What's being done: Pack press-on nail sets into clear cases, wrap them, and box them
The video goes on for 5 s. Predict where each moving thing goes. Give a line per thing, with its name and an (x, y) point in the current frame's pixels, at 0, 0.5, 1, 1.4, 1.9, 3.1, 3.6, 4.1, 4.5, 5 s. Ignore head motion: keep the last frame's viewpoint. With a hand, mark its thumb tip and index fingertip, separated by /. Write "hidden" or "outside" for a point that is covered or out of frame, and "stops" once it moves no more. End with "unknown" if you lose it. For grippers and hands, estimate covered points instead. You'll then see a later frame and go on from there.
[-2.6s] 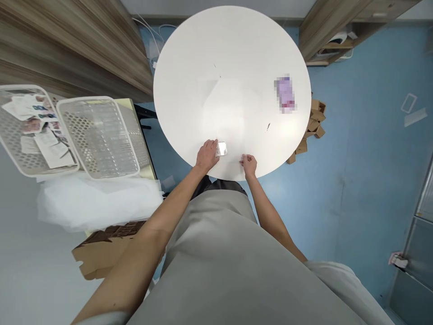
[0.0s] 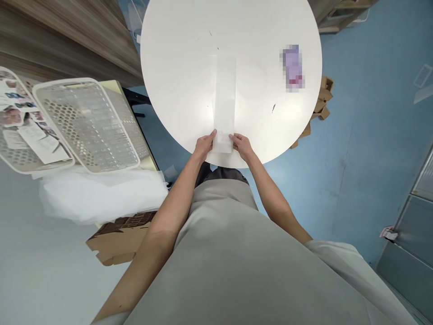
white foam wrap sheet: (225, 108) (224, 109) (224, 112) (222, 109) (221, 107) (221, 99) (222, 120) (224, 116) (225, 116) (221, 136)
left hand: (217, 127)/(217, 138) (217, 133)/(216, 139) (213, 135)/(213, 142) (213, 136)/(214, 129) (225, 142)/(220, 133) (218, 136)/(224, 122) (219, 146)/(220, 134) (214, 128)/(214, 128) (218, 138)/(225, 124) (219, 154)/(220, 142)
right hand: (227, 132)/(229, 137) (225, 135)/(229, 138) (223, 154)/(217, 136) (229, 152)/(219, 135) (226, 144)/(222, 133) (223, 135)/(221, 125) (223, 145)/(223, 138) (225, 124)/(229, 119) (225, 137)/(222, 126) (222, 154)/(220, 144)

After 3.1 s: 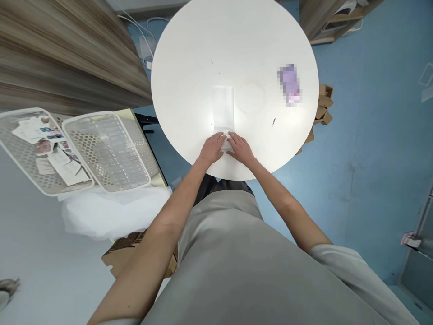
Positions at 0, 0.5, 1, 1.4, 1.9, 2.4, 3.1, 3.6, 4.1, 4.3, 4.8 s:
white foam wrap sheet: (224, 117) (226, 136) (227, 132) (228, 132) (225, 151) (224, 146) (221, 148) (211, 147) (186, 136) (183, 128) (182, 125)
left hand: (222, 151)/(227, 137) (224, 160)/(224, 149) (218, 143)/(218, 143) (222, 153)/(229, 139) (224, 168)/(224, 156) (221, 151)/(219, 155) (216, 152)/(219, 156) (213, 146)/(214, 150) (186, 140)/(181, 138) (181, 134)/(178, 129) (180, 134)/(179, 127)
right hand: (227, 149)/(225, 140) (227, 159)/(227, 152) (229, 139)/(232, 134) (229, 151)/(226, 140) (226, 167)/(225, 158) (228, 146)/(228, 144) (226, 157)/(224, 149) (213, 150)/(215, 151) (192, 134)/(195, 140) (194, 129)/(193, 131) (191, 127)/(193, 128)

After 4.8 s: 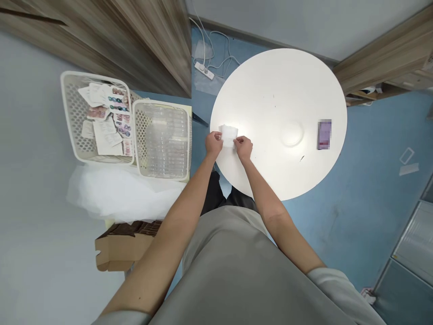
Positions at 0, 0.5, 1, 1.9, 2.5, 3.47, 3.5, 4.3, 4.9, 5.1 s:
brown cardboard mailer box: (122, 251) (122, 251) (122, 251) (135, 253) (112, 293) (286, 164) (285, 163) (275, 155) (278, 159) (277, 161)
left hand: (222, 142)/(223, 135) (221, 179)/(218, 172) (184, 232)/(179, 227) (169, 249)/(171, 240) (133, 306)/(131, 301) (277, 187)/(288, 182) (276, 186)/(287, 181) (259, 182)/(260, 169) stops
right hand: (236, 139)/(235, 140) (243, 155)/(242, 155) (238, 193)/(237, 192) (202, 248)/(206, 239) (209, 245)/(210, 238) (301, 176)/(293, 177) (300, 175)/(292, 177) (280, 154)/(284, 148) (282, 161)/(286, 151) (274, 176)/(285, 158)

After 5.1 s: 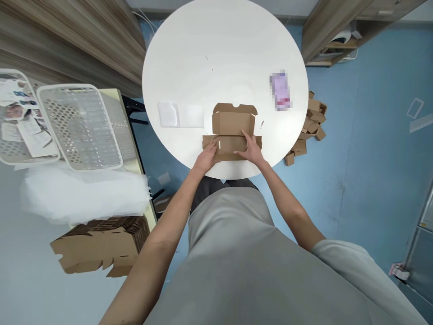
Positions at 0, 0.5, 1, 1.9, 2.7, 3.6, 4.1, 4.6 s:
white foam wrap sheet: (178, 115) (178, 115) (178, 115) (178, 115) (178, 115) (178, 115) (176, 116) (192, 136)
left hand: (220, 160)/(221, 146) (221, 151)/(219, 144) (219, 152)/(216, 139) (219, 146)/(217, 146) (217, 148)/(219, 146) (185, 127)/(180, 126) (176, 122)/(159, 113) (195, 145)/(195, 137)
right hand: (232, 151)/(242, 129) (240, 155)/(240, 131) (239, 154)/(240, 131) (237, 157)/(238, 131) (246, 149)/(246, 149) (250, 146)/(253, 148) (247, 147)/(247, 151) (237, 147)/(236, 150)

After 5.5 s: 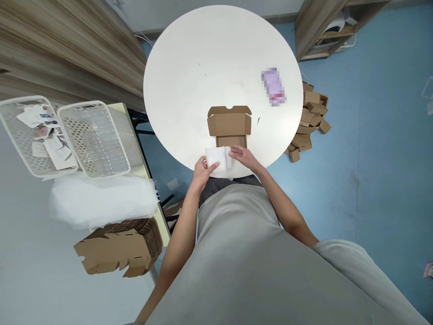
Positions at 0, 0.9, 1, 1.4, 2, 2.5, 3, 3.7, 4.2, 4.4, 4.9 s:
white foam wrap sheet: (218, 159) (231, 146) (231, 145) (232, 149) (232, 149) hidden hidden hidden hidden hidden hidden
brown cardboard mailer box: (230, 129) (229, 131) (230, 130) (231, 131) (234, 146) (234, 151) (234, 151) (231, 150) (234, 154) (234, 153) (234, 149)
left hand: (218, 161)/(212, 158) (228, 148)/(229, 150) (228, 149)/(228, 150) (210, 136)/(201, 123) (220, 152)/(211, 136) (222, 166)/(221, 157) (224, 163)/(223, 159) (219, 157)/(221, 159) (224, 162)/(226, 162) (225, 162)/(226, 161) (222, 163)/(221, 156)
right hand: (227, 153)/(228, 149) (233, 144)/(235, 147) (233, 144)/(235, 147) (249, 133)/(251, 128) (245, 147)/(244, 136) (250, 160)/(247, 153) (249, 155)/(252, 156) (245, 153)/(246, 153) (248, 158)/(247, 157) stops

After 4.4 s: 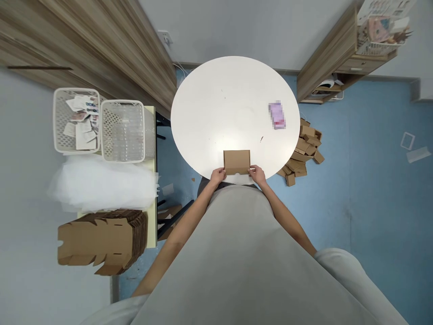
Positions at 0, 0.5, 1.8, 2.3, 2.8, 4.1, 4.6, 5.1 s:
brown cardboard mailer box: (237, 162) (237, 159) (236, 161) (235, 163) (233, 169) (297, 211) (334, 178) (339, 166)
left hand: (227, 170)/(228, 169) (224, 170)/(225, 164) (223, 161)/(221, 156) (225, 163)/(223, 158) (221, 172)/(220, 170) (296, 221)/(297, 211) (324, 185)/(322, 174) (326, 166)/(319, 160)
right hand: (249, 170)/(248, 167) (248, 169)/(247, 168) (248, 160)/(249, 163) (247, 162)/(247, 156) (245, 173)/(246, 170) unknown

